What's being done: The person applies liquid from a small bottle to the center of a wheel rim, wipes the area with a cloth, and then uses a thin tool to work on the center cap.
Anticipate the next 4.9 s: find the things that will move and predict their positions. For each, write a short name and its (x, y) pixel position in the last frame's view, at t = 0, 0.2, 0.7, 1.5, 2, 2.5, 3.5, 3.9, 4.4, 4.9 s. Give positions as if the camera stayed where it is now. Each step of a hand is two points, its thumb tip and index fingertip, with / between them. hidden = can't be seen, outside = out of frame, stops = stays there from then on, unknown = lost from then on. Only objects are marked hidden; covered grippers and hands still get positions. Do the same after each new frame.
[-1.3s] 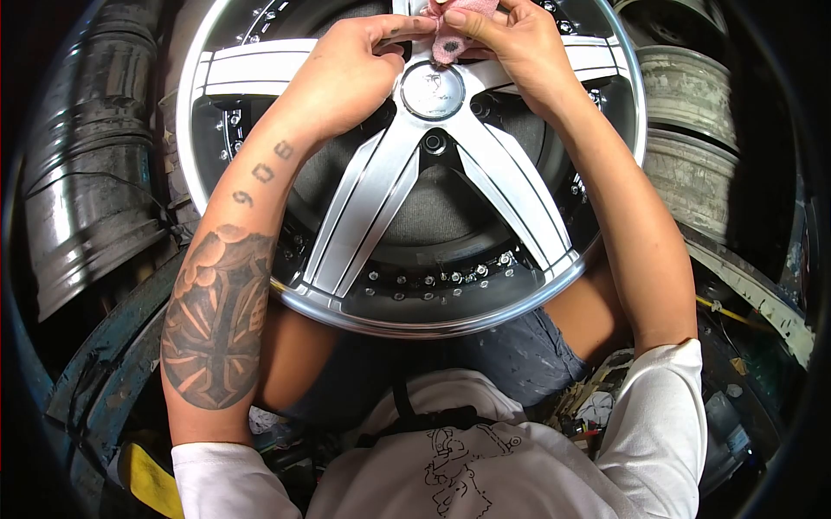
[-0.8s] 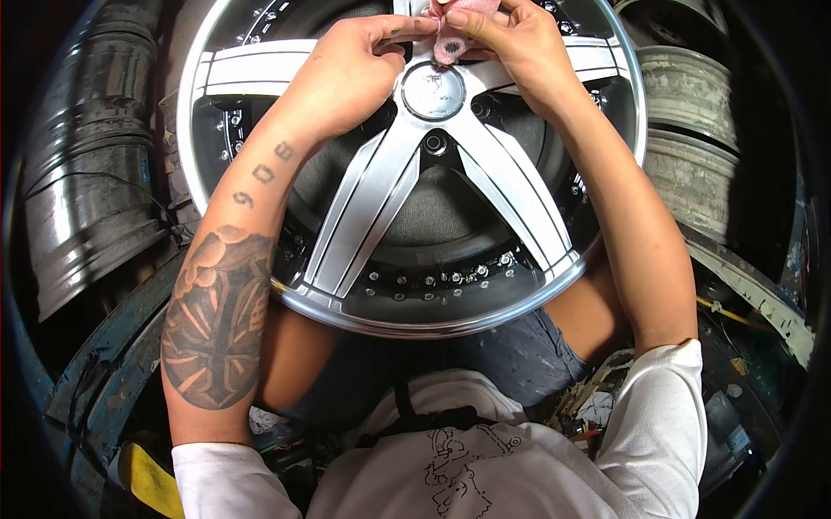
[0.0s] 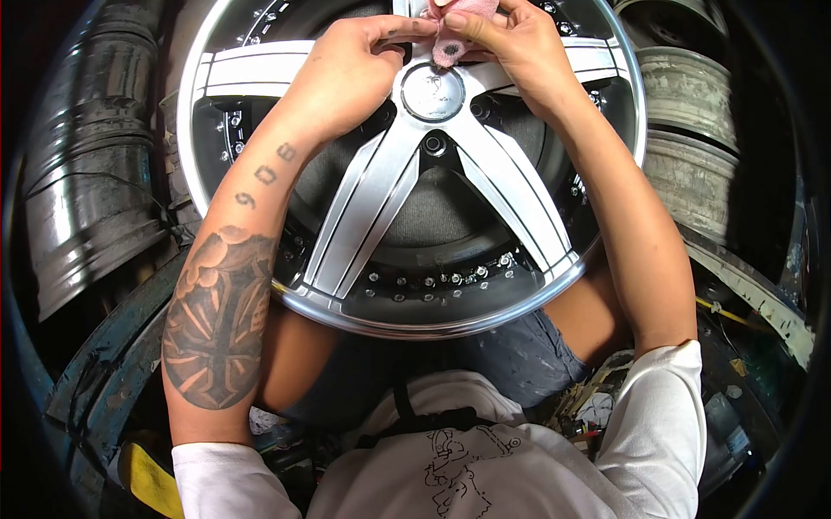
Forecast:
pink cloth: (454, 27) (455, 27) (456, 26) (456, 25) (456, 26) (456, 29) outside outside (562, 3) (621, 144)
thin needle-like tool: hidden hidden hidden hidden hidden hidden (462, 42) (534, 41) (508, 42) (534, 195)
left hand: (398, 51)/(433, 27) (398, 51)/(432, 32) (400, 54)/(433, 30) (396, 60)/(437, 28) (396, 61)/(435, 31) (399, 60)/(436, 32) (321, 57)/(353, 50) (266, 36)/(293, 24) (282, 32)/(305, 11) (515, 219)/(499, 217)
right hand: (455, 18)/outside (456, 18)/outside (456, 15)/outside (456, 13)/outside (454, 15)/outside (453, 17)/outside (494, 8)/outside outside (581, 5)/outside (648, 162)/(619, 111)

